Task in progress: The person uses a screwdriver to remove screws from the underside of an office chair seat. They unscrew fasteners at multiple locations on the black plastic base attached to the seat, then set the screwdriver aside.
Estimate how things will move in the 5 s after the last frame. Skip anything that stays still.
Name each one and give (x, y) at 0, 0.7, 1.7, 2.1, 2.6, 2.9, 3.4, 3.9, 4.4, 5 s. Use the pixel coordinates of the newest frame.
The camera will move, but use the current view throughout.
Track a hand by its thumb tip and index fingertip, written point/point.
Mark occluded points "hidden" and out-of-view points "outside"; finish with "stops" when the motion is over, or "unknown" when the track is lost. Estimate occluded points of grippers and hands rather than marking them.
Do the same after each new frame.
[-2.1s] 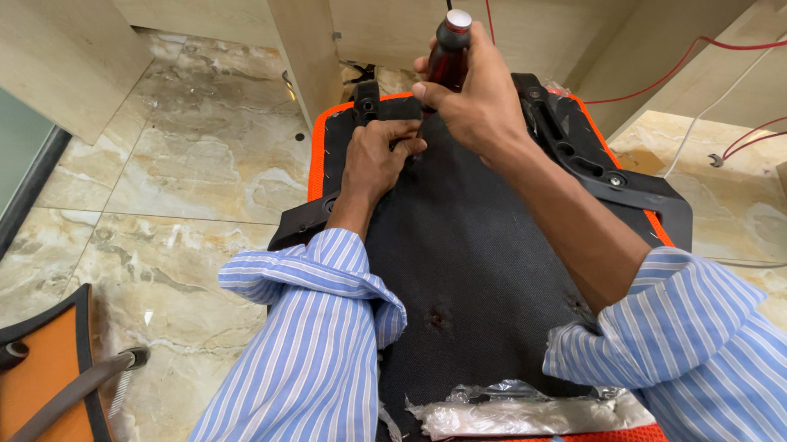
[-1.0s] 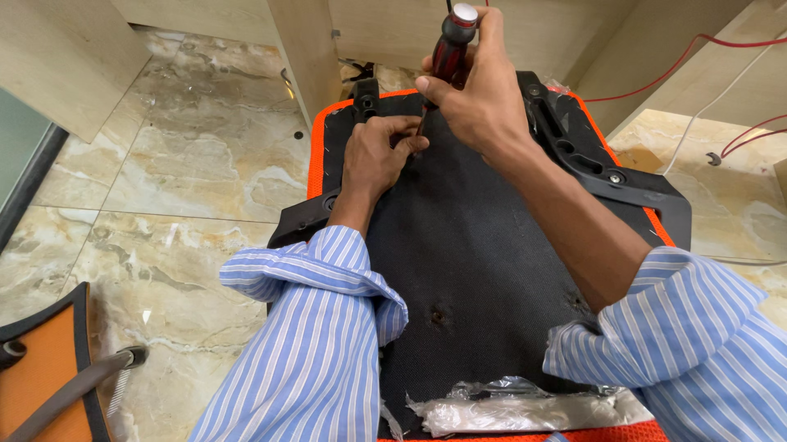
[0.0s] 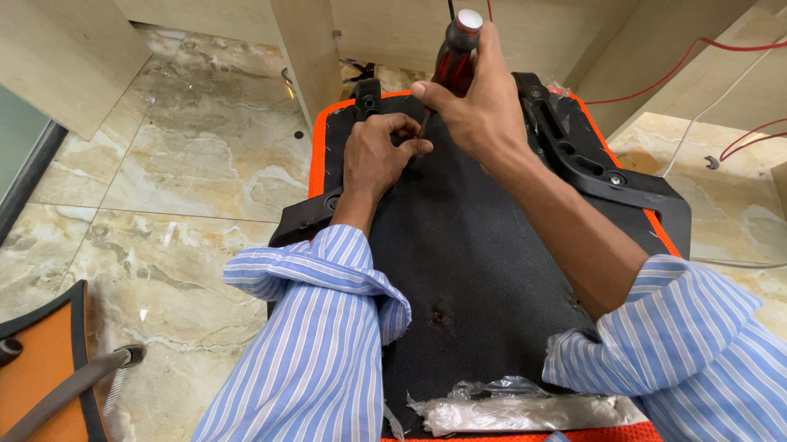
right hand: (417, 87)/(458, 50) (421, 82)/(442, 37) (416, 92)/(453, 35) (406, 97)/(442, 43) (408, 80)/(441, 42) (425, 74)/(446, 31) (417, 74)/(451, 31) (406, 83)/(443, 42) stops

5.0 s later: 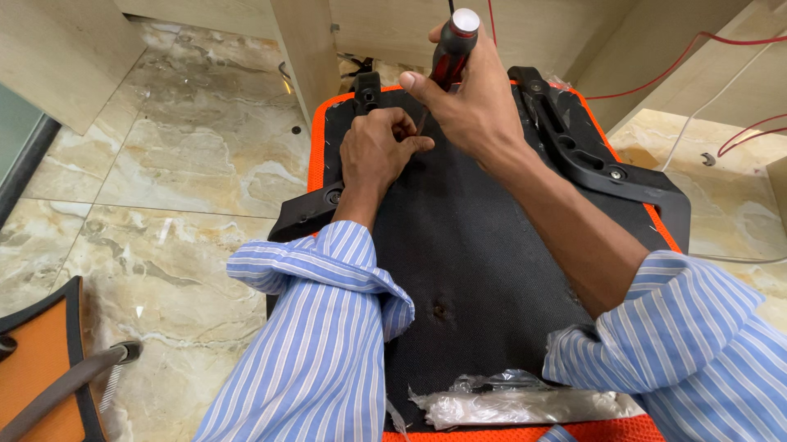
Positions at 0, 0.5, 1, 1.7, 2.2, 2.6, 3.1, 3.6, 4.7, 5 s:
red and black screwdriver: (444, 72) (444, 69) (440, 63) (447, 66) (444, 66) (442, 59) (442, 59) (440, 58) (439, 58) (432, 55)
left hand: (429, 146)/(410, 139) (428, 144)/(406, 138) (427, 147)/(412, 137) (428, 144)/(410, 137) (430, 143)/(406, 141) (428, 138)/(420, 132) (428, 137)/(420, 132) (429, 137)/(421, 130) (431, 132)/(428, 118) (430, 136)/(412, 128)
right hand: (405, 82)/(440, 37) (405, 80)/(441, 43) (411, 77)/(438, 41) (408, 71)/(443, 35) (408, 74)/(446, 34) (417, 63)/(454, 21) (420, 69)/(463, 5) (418, 71)/(457, 23) (415, 65)/outside (412, 67)/(448, 16)

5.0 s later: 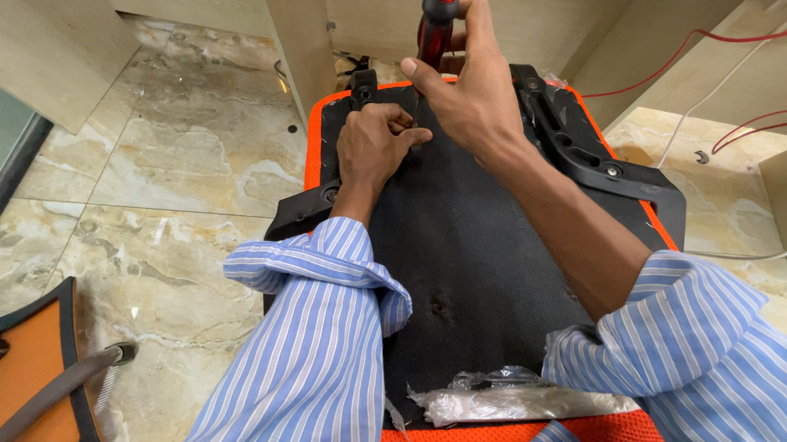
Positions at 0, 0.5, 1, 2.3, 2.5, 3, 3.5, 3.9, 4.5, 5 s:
right hand: (409, 66)/(445, 15) (409, 65)/(453, 8) (411, 62)/(449, 10) (409, 52)/outside (424, 64)/outside (407, 66)/(446, 18) (412, 62)/(447, 13) (419, 58)/(442, 14) (423, 55)/(446, 15) (414, 56)/(453, 8)

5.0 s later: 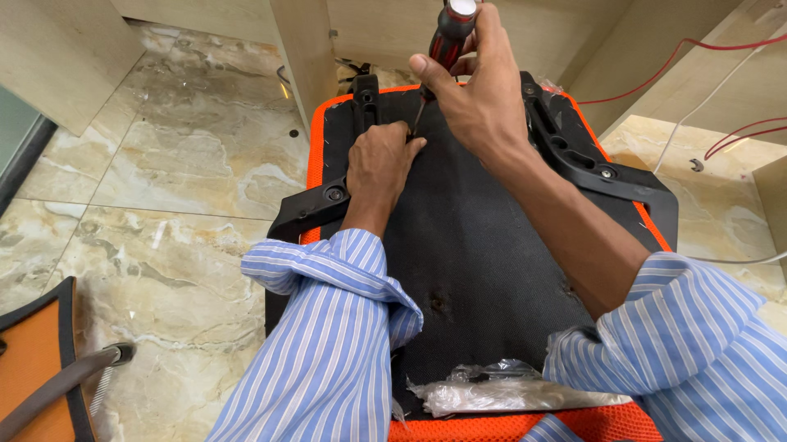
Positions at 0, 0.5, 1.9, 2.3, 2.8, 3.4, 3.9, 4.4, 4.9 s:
left hand: (426, 142)/(405, 147) (426, 144)/(408, 137) (432, 125)/(416, 127) (428, 127)/(414, 129) (427, 130)/(414, 132) (426, 139)/(411, 140) (432, 144)/(406, 141) (428, 145)/(410, 134) (425, 146)/(408, 139)
right hand: (416, 64)/(454, 18) (436, 45)/outside (416, 42)/outside (422, 42)/outside (409, 48)/outside (412, 47)/(447, 16) (429, 46)/(454, 13) (404, 53)/outside (435, 42)/(460, 7)

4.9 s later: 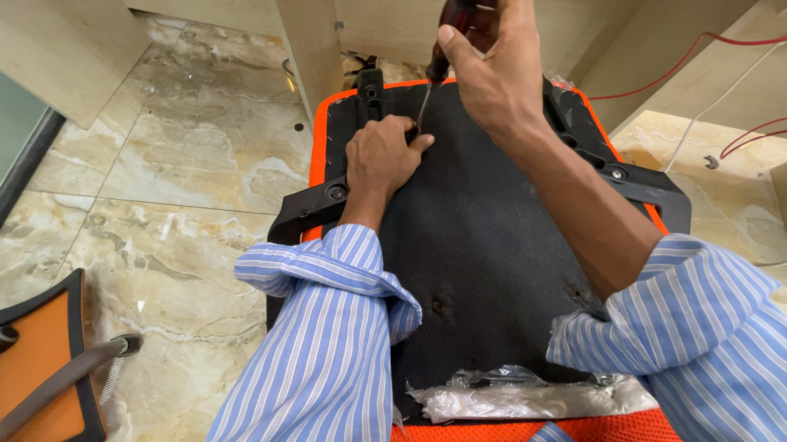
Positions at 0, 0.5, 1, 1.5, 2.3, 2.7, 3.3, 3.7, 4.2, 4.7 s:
red and black screwdriver: (445, 47) (438, 46) (442, 44) (439, 49) (437, 46) (433, 47) (440, 48) (439, 49) (447, 53) (424, 56)
right hand: (442, 31)/outside (444, 23)/outside (412, 30)/outside (440, 22)/outside (425, 23)/outside (429, 38)/(457, 2) (434, 27)/outside (420, 34)/(460, 3) (434, 27)/outside (424, 39)/outside

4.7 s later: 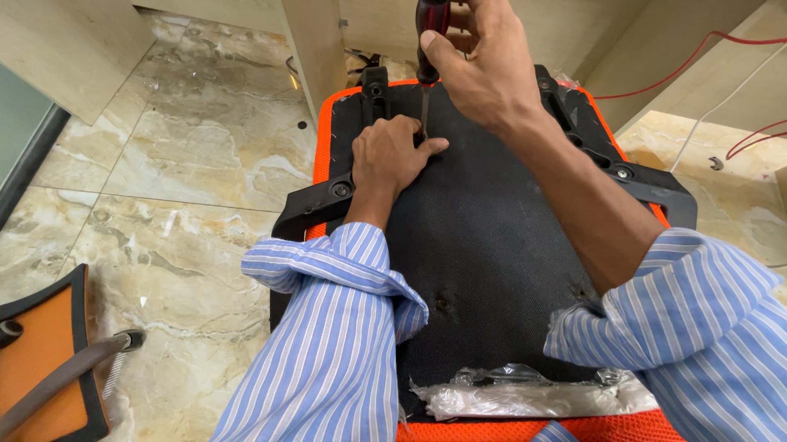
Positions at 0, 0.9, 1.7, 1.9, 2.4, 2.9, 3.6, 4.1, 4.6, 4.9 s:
red and black screwdriver: (428, 54) (483, 52) (547, 128) (552, 144) (530, 196) (545, 244) (527, 255) (519, 250) (519, 242) (515, 242)
orange and black chair seat: (483, 238) (483, 238) (483, 238) (483, 238) (483, 238) (483, 238) (483, 238) (483, 238) (444, 241) (445, 235)
black screws: hidden (419, 131) (439, 184) (432, 191) (399, 194) hidden hidden hidden hidden hidden
left hand: (448, 144)/(417, 146) (450, 139)/(414, 146) (462, 181)/(446, 190) (433, 154)/(439, 187) (372, 171)/(394, 147) (392, 164)/(394, 201) (409, 192)/(427, 195) (393, 188)/(416, 207) (255, 210)/(238, 220) (262, 213)/(252, 211)
right hand: (428, 37)/outside (481, 37)/outside (579, 98)/(629, 64) (597, 123)/(627, 101) (568, 161)/(580, 143) (538, 182)/(542, 172) (479, 219)/(500, 182) (481, 231)/(499, 175) stops

